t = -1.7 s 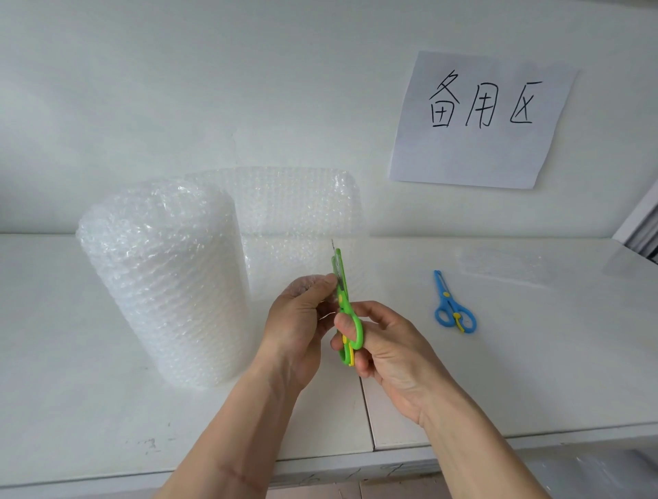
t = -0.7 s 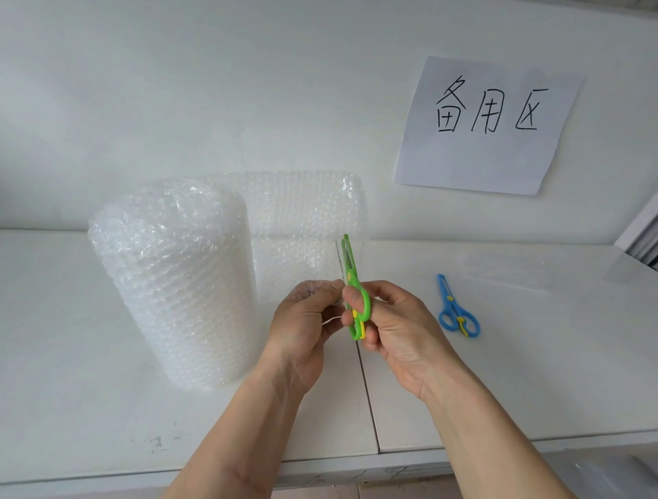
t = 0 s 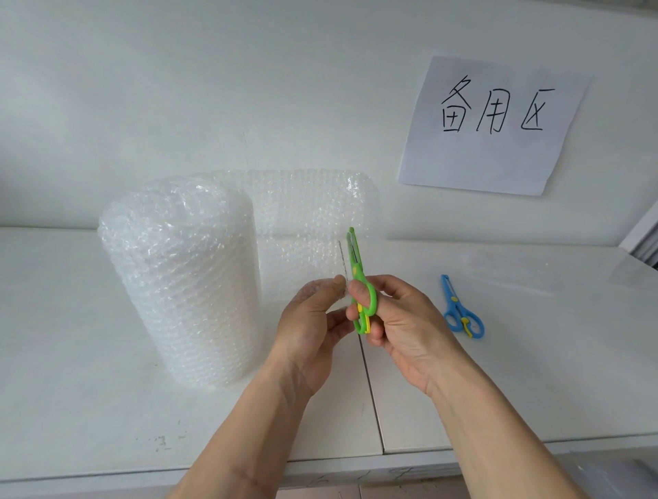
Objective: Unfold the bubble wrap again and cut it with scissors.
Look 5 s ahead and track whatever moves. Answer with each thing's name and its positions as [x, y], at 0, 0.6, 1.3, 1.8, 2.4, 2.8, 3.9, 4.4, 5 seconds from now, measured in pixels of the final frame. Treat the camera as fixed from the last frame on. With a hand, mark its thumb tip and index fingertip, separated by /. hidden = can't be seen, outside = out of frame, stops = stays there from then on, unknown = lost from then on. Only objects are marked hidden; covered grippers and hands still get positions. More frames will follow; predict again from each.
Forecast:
green scissors: [360, 281] [365, 268] [367, 253] [370, 237] [373, 224] [375, 214] [401, 229] [453, 309] [474, 314]
left hand: [343, 281]/[348, 289] [351, 287]/[357, 296] [358, 287]/[354, 293] [356, 293]/[354, 300] [357, 295]/[354, 303] [357, 297]/[356, 301] [355, 294]/[352, 301] [374, 305]/[363, 297] [365, 309]/[361, 282]
right hand: [351, 283]/[348, 288] [353, 269]/[353, 276] [354, 254]/[357, 259] [357, 237]/[360, 246] [359, 222]/[363, 231] [361, 213]/[365, 223] [389, 242]/[398, 247] [458, 332]/[469, 331] [489, 329]/[486, 329]

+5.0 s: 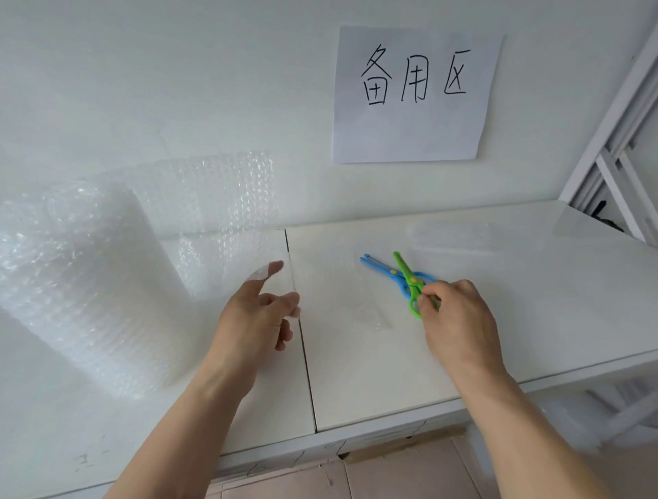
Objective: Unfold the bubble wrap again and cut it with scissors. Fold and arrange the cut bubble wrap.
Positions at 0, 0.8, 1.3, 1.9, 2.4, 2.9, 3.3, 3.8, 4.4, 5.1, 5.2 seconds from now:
cut bubble wrap piece: [347, 291] [346, 347] [341, 338] [339, 329] [336, 332] [327, 344] [321, 348] [333, 355] [341, 326] [461, 220] [460, 221]
left hand: [294, 294]/[288, 267] [299, 336]/[298, 335] [306, 331]/[301, 333] [296, 329]/[294, 293] [300, 337]/[302, 347] [315, 343]/[307, 308] [312, 345]/[307, 313] [310, 349]/[273, 339] [305, 317]/[281, 285] [426, 214]/[413, 222] [426, 213]/[414, 221]
right hand: [424, 296]/[423, 295] [350, 394]/[342, 320] [380, 338]/[380, 344] [356, 312]/[369, 324] [359, 312]/[372, 285] [340, 360]/[338, 314] [336, 352]/[329, 318] [359, 344]/[396, 340] [382, 332]/[389, 308] [499, 226]/[497, 225] [498, 227]/[496, 226]

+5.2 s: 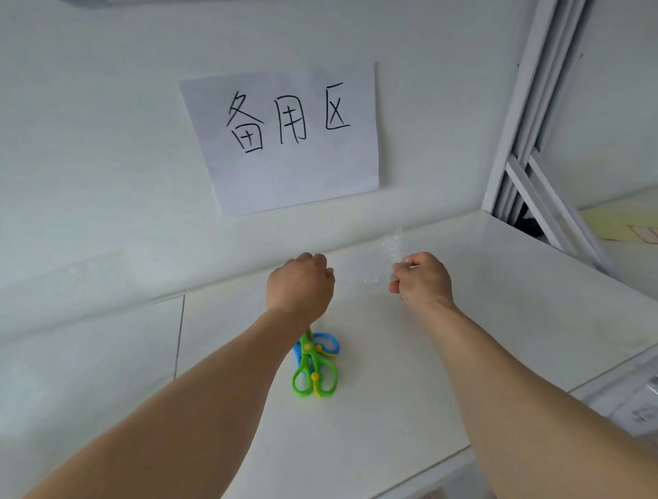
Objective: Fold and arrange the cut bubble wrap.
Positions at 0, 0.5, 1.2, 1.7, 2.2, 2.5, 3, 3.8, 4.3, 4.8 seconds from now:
green scissors: [313, 361] [313, 361] [313, 361] [313, 361] [313, 361] [313, 361] [313, 361] [313, 361] [300, 344] [308, 349]
left hand: [324, 263]/[316, 270] [331, 267]/[324, 275] [154, 407]/[140, 423] [85, 446]/[66, 476] outside outside/[17, 461] outside/[0, 452] [56, 409]/[54, 412] [94, 389]/[96, 387] [89, 390]/[84, 404]
right hand: [402, 266]/[400, 264] [394, 272]/[403, 265] [203, 342]/[220, 321] [112, 368]/[127, 371] [88, 381]/[84, 414] [55, 374]/[106, 399] [111, 347]/[95, 374] [189, 357]/[196, 385] [276, 358]/[298, 352] [299, 371]/[312, 355]

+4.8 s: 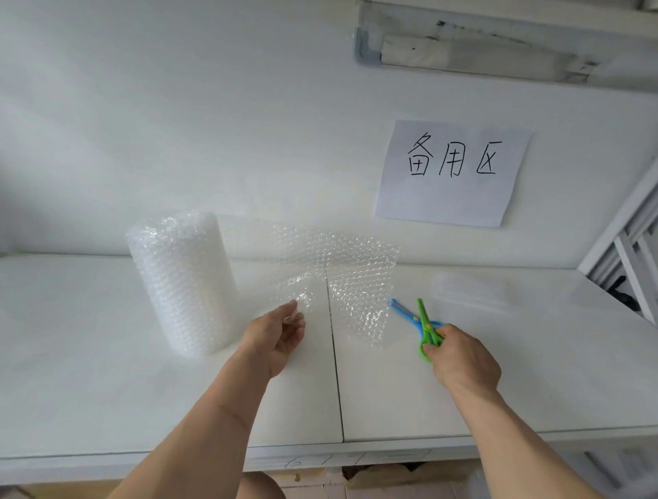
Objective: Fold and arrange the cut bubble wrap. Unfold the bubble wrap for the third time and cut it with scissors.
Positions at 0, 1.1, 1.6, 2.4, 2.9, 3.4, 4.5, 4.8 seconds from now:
green scissors: [429, 330] [344, 358] [327, 348] [340, 255] [343, 295] [340, 352] [330, 336] [330, 335]
bubble wrap roll: [186, 284] [204, 285] [208, 284] [214, 281] [228, 276] [222, 282] [227, 280] [227, 280]
left hand: [301, 304]/[298, 311] [294, 283]/[307, 290] [308, 293]/[309, 300] [321, 310]/[300, 308] [308, 299]/[318, 306] [313, 299]/[313, 299] [323, 304]/[315, 313] [324, 305]/[315, 315]
right hand: [430, 340]/[437, 333] [336, 365]/[347, 369] [314, 350]/[332, 362] [330, 256]/[341, 269] [340, 290]/[342, 302] [334, 357]/[349, 370] [320, 342]/[336, 356] [320, 341]/[337, 354]

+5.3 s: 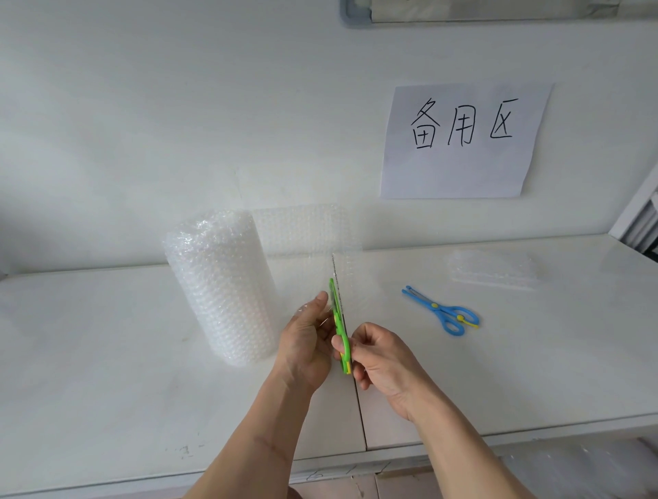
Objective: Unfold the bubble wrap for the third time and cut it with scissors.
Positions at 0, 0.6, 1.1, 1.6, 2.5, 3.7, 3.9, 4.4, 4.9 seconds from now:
green scissors: [340, 327] [342, 317] [340, 314] [340, 306] [339, 289] [332, 283] [336, 276] [340, 267] [348, 248]
left hand: [333, 297]/[331, 309] [337, 302]/[333, 312] [337, 303]/[333, 314] [337, 308]/[336, 312] [338, 305]/[337, 307] [336, 309]/[342, 306] [337, 307]/[347, 309] [335, 313]/[341, 310] [336, 313]/[339, 311]
right hand: [329, 338]/[348, 350] [330, 326]/[349, 340] [329, 323]/[348, 337] [329, 312]/[351, 325] [331, 296]/[351, 308] [325, 290]/[347, 297] [329, 283]/[346, 294] [330, 275]/[352, 282] [338, 254]/[358, 264]

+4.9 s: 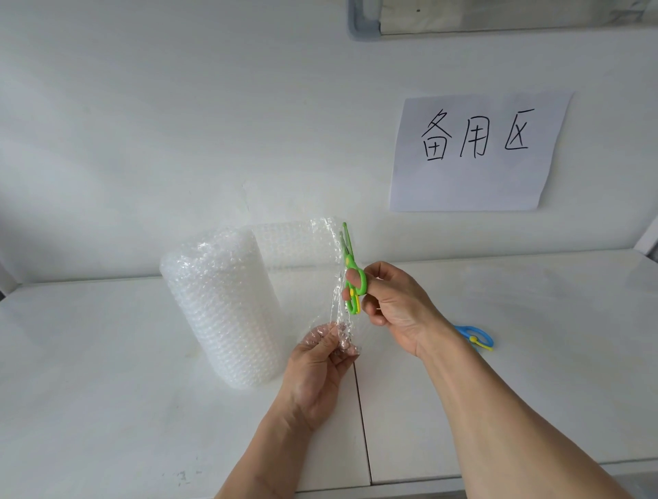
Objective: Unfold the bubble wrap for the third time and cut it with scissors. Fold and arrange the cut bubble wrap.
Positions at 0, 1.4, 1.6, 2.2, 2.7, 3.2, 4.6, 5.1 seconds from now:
green scissors: [353, 269] [354, 239] [362, 233] [447, 329] [467, 337] [477, 348] stops
cut bubble wrap piece: hidden hidden [340, 318] [339, 319] [339, 323] [374, 393] [371, 393] [357, 375]
left hand: [342, 332]/[345, 330] [341, 336]/[343, 331] [342, 334]/[344, 329] [342, 329]/[345, 330] [361, 339]/[355, 337] [369, 392]/[362, 389] [326, 394]/[323, 413] [323, 381]/[306, 358]
right hand: [343, 273]/[364, 283] [347, 245]/[364, 256] [351, 241]/[367, 251] [452, 351]/[459, 349] [482, 352]/[484, 349] [394, 423]/[385, 368] [409, 394]/[409, 380] [396, 360]/[392, 364]

